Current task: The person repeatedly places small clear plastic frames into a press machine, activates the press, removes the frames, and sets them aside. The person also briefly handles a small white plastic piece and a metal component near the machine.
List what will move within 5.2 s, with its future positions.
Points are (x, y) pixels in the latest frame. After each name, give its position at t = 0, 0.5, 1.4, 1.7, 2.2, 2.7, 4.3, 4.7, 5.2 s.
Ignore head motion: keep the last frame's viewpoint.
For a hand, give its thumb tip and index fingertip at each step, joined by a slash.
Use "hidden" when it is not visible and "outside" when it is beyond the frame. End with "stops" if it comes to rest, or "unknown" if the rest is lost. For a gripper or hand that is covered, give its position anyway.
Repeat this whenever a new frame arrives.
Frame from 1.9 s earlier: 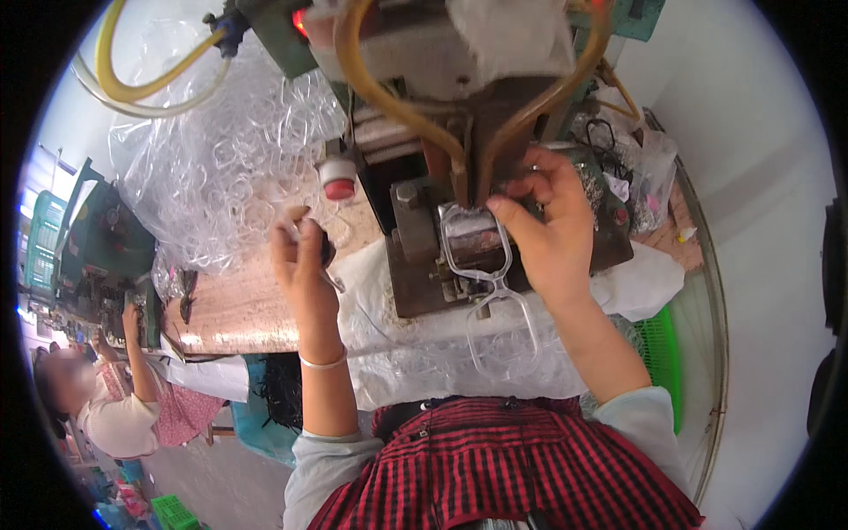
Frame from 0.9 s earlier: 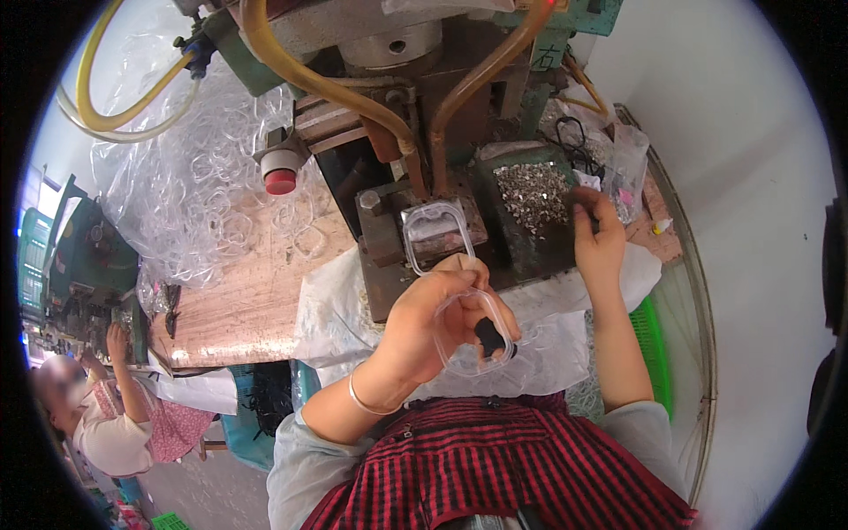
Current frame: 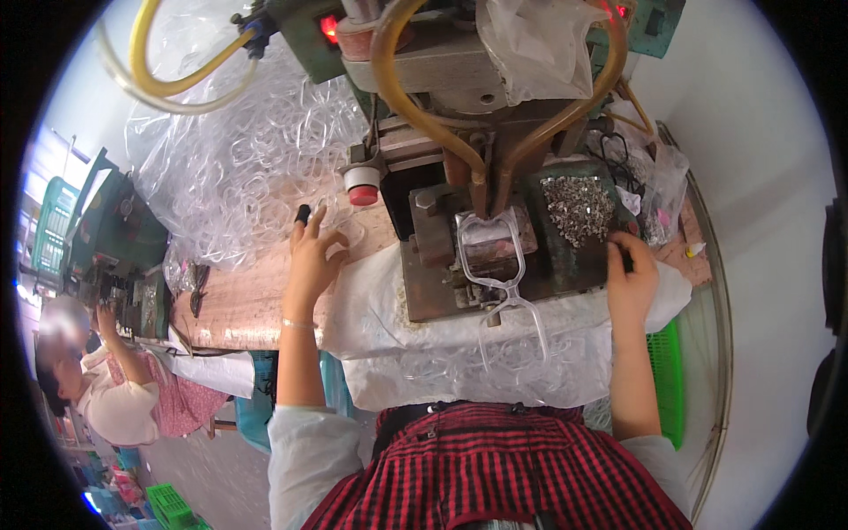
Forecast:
clear plastic eyeglass frame: hidden (343, 236) (424, 328) (500, 287) (500, 287) (504, 287) hidden hidden hidden
clear plastic eyeglass frame: hidden hidden hidden hidden hidden hidden (496, 313) (511, 291) (509, 290)
left hand: (339, 247)/(341, 240) (344, 221)/(336, 216) (448, 309)/(464, 323) (522, 271)/(531, 287) (512, 272)/(534, 301) (341, 199)/(326, 188) (517, 296)/(524, 320) (521, 277)/(533, 296) (434, 303)/(430, 302)
right hand: (615, 248)/(617, 239) (507, 210)/(520, 168) (591, 237)/(585, 209) (601, 237)/(594, 226) (593, 256)/(597, 248) (599, 228)/(599, 215) (595, 261)/(589, 244) (608, 243)/(612, 232) (593, 255)/(598, 249)

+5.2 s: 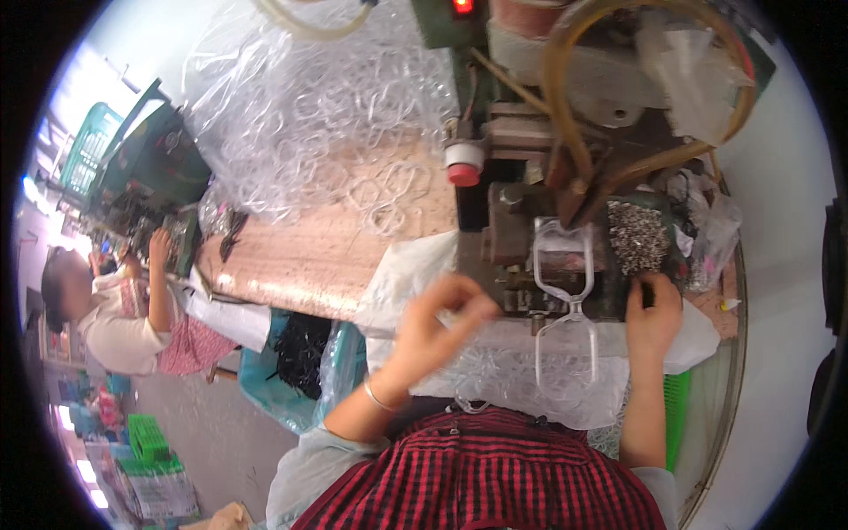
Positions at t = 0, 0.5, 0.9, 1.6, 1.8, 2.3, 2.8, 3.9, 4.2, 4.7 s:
clear plastic eyeglass frame: hidden (357, 211) (338, 195) (516, 344) (563, 307) (564, 305) (570, 308) (570, 308) hidden hidden
clear plastic eyeglass frame: hidden hidden hidden hidden hidden hidden hidden (426, 136) (537, 322) (567, 307)
left hand: (482, 303)/(477, 301) (360, 191)/(352, 194) (321, 176)/(329, 174) (502, 342)/(524, 321) (538, 330)/(569, 323) (532, 333)/(571, 320) (377, 183)/(381, 172) (441, 179)/(443, 144) (522, 329)/(536, 324) (538, 330)/(572, 317)
right hand: (637, 285)/(643, 280) (652, 277)/(655, 271) (580, 223)/(600, 190) (573, 287)/(610, 222) (629, 278)/(628, 262) (636, 285)/(644, 279) (648, 263)/(649, 247) (574, 224)/(596, 178) (607, 260)/(630, 221) (649, 274)/(653, 265)

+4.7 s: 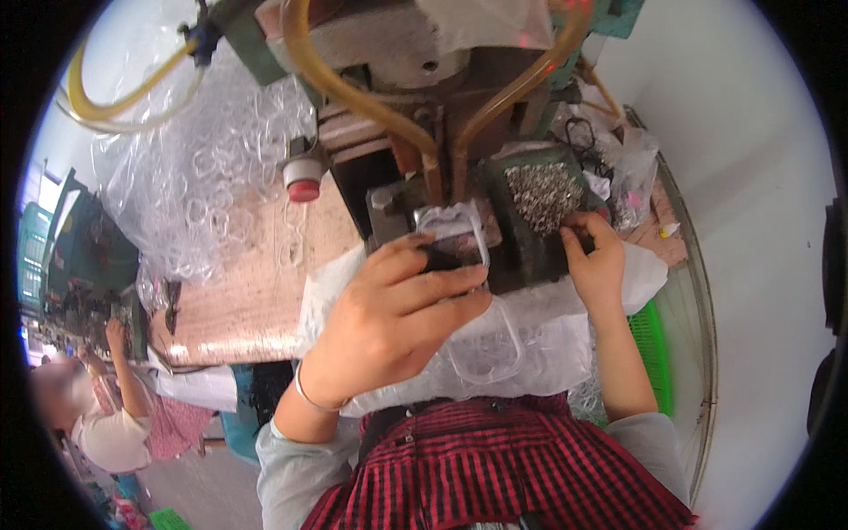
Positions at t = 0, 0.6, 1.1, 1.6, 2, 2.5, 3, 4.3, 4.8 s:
clear plastic eyeglass frame: (294, 235) (294, 235) (270, 229) (264, 234) (328, 280) (471, 285) (480, 278) (481, 289) hidden
clear plastic eyeglass frame: hidden hidden hidden hidden hidden hidden hidden (262, 277) (480, 286)
left hand: (450, 319)/(478, 298) (224, 217)/(216, 189) (268, 232)/(268, 214) (230, 260)/(237, 227) (351, 285)/(349, 263) (462, 312)/(485, 294) (434, 315)/(449, 300) (261, 269)/(277, 210) (466, 309)/(491, 293)
right hand: (569, 229)/(571, 219) (562, 217)/(563, 205) (548, 240)/(549, 227) (458, 208)/(478, 155) (471, 250)/(482, 178) (592, 213)/(589, 199) (566, 238)/(574, 230) (456, 211)/(475, 156) (555, 243)/(552, 226)

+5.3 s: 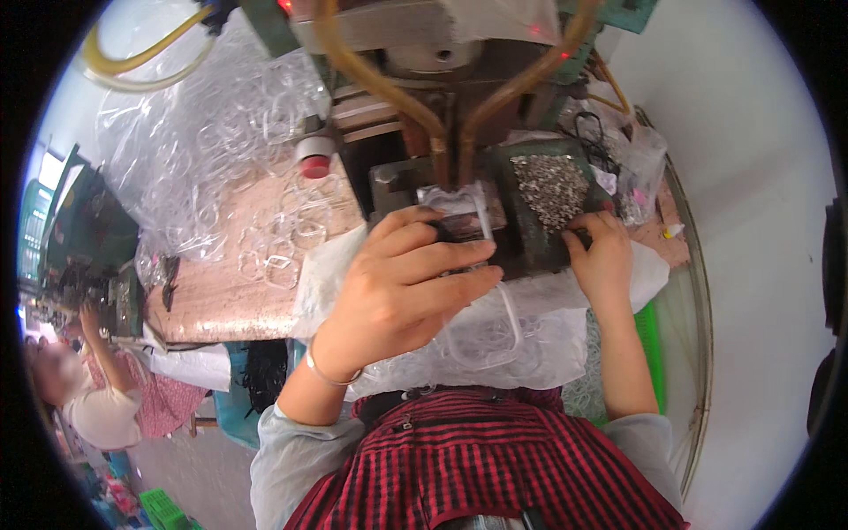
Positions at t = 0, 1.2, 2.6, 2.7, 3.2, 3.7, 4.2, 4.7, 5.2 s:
clear plastic eyeglass frame: hidden (256, 250) (478, 272) (480, 267) (481, 271) (481, 271) (481, 271) (471, 273) hidden
clear plastic eyeglass frame: hidden hidden hidden hidden hidden hidden hidden (226, 234) (466, 267)
clear plastic eyeglass frame: hidden hidden hidden hidden hidden hidden hidden (226, 238) (511, 272)
tangled clear eyeglass frames: hidden hidden hidden hidden hidden hidden hidden (230, 241) (465, 308)
left hand: (461, 294)/(488, 275) (235, 238)/(254, 227) (462, 298)/(483, 281) (462, 296)/(486, 279) (335, 292)/(322, 271) (311, 196)/(324, 179) (268, 170)/(257, 154) (220, 209)/(238, 201) (467, 241)/(504, 274)
right hand: (574, 237)/(578, 229) (559, 207)/(562, 201) (595, 205)/(593, 190) (579, 232)/(581, 221) (562, 203)/(567, 195) (585, 227)/(585, 218) (471, 182)/(495, 138) (473, 238)/(494, 166) (584, 212)/(582, 199)

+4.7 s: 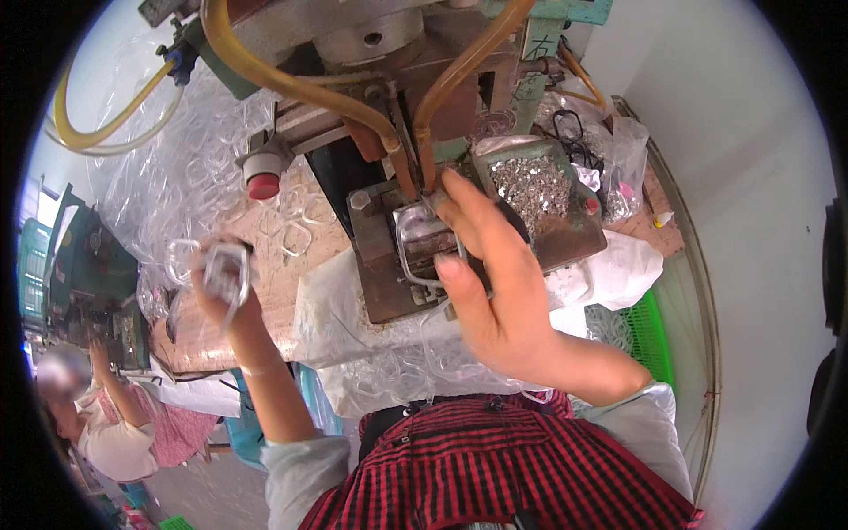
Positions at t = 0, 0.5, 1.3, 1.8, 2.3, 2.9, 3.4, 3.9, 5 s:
clear plastic eyeglass frame: (219, 272) (443, 283) (454, 284) (454, 284) (451, 284) (409, 360) hidden hidden hidden
clear plastic eyeglass frame: (219, 276) (487, 284) (481, 306) (485, 311) (486, 313) (333, 413) (371, 271) (446, 289) (446, 284)
tangled clear eyeglass frames: (223, 278) (447, 322) (458, 333) (464, 335) (463, 336) (342, 418) (352, 308) (453, 327) (453, 297)
left hand: (209, 248)/(226, 239) (440, 258)/(481, 286) (353, 337)/(358, 298) (487, 385)/(428, 283) (479, 371)/(458, 275) (325, 418)/(370, 404) (326, 351)/(357, 319) (449, 294)/(459, 300) (426, 268)/(458, 280)
right hand: (444, 256)/(458, 182) (563, 211)/(560, 197) (546, 227)/(554, 224) (568, 222)/(566, 215) (492, 193)/(482, 178) (429, 206)/(441, 153) (439, 203)/(443, 152) (549, 229)/(545, 211) (540, 230)/(547, 224)

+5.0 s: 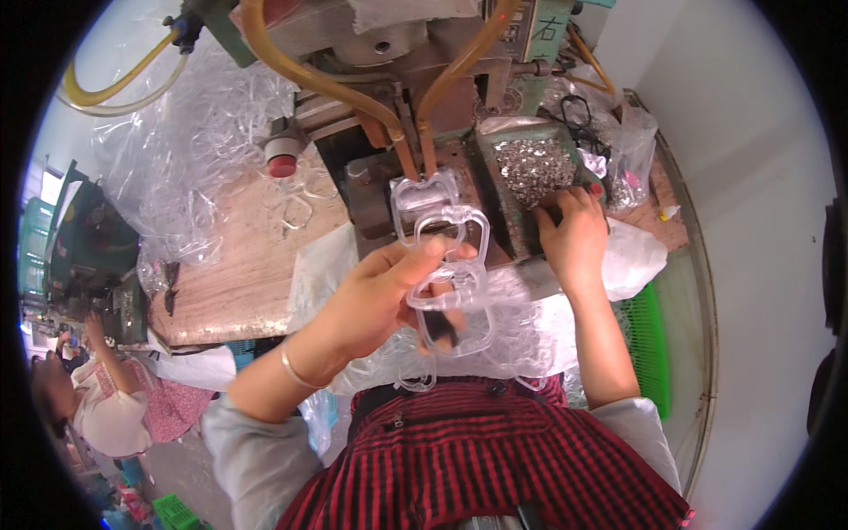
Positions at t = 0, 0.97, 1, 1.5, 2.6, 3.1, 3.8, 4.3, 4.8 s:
tangled clear eyeglass frames: (450, 272) (452, 304) (451, 301) (407, 384) (454, 257) (451, 261) (451, 261) (433, 266) hidden
clear plastic eyeglass frame: hidden hidden hidden hidden hidden hidden (265, 218) (246, 197) (240, 236)
left hand: (424, 239)/(457, 256) (468, 330)/(477, 285) (470, 331)/(479, 287) (411, 390)/(425, 395) (447, 237)/(482, 261) (307, 272)/(309, 266) (270, 208)/(278, 205) (207, 190)/(236, 171) (267, 233)/(297, 221)
right hand: (544, 214)/(551, 208) (485, 184)/(493, 150) (468, 180)/(479, 138) (429, 179)/(439, 131) (569, 211)/(568, 201) (562, 207)/(564, 198) (524, 201)/(524, 190) (435, 177)/(450, 124) (444, 190)/(453, 115)

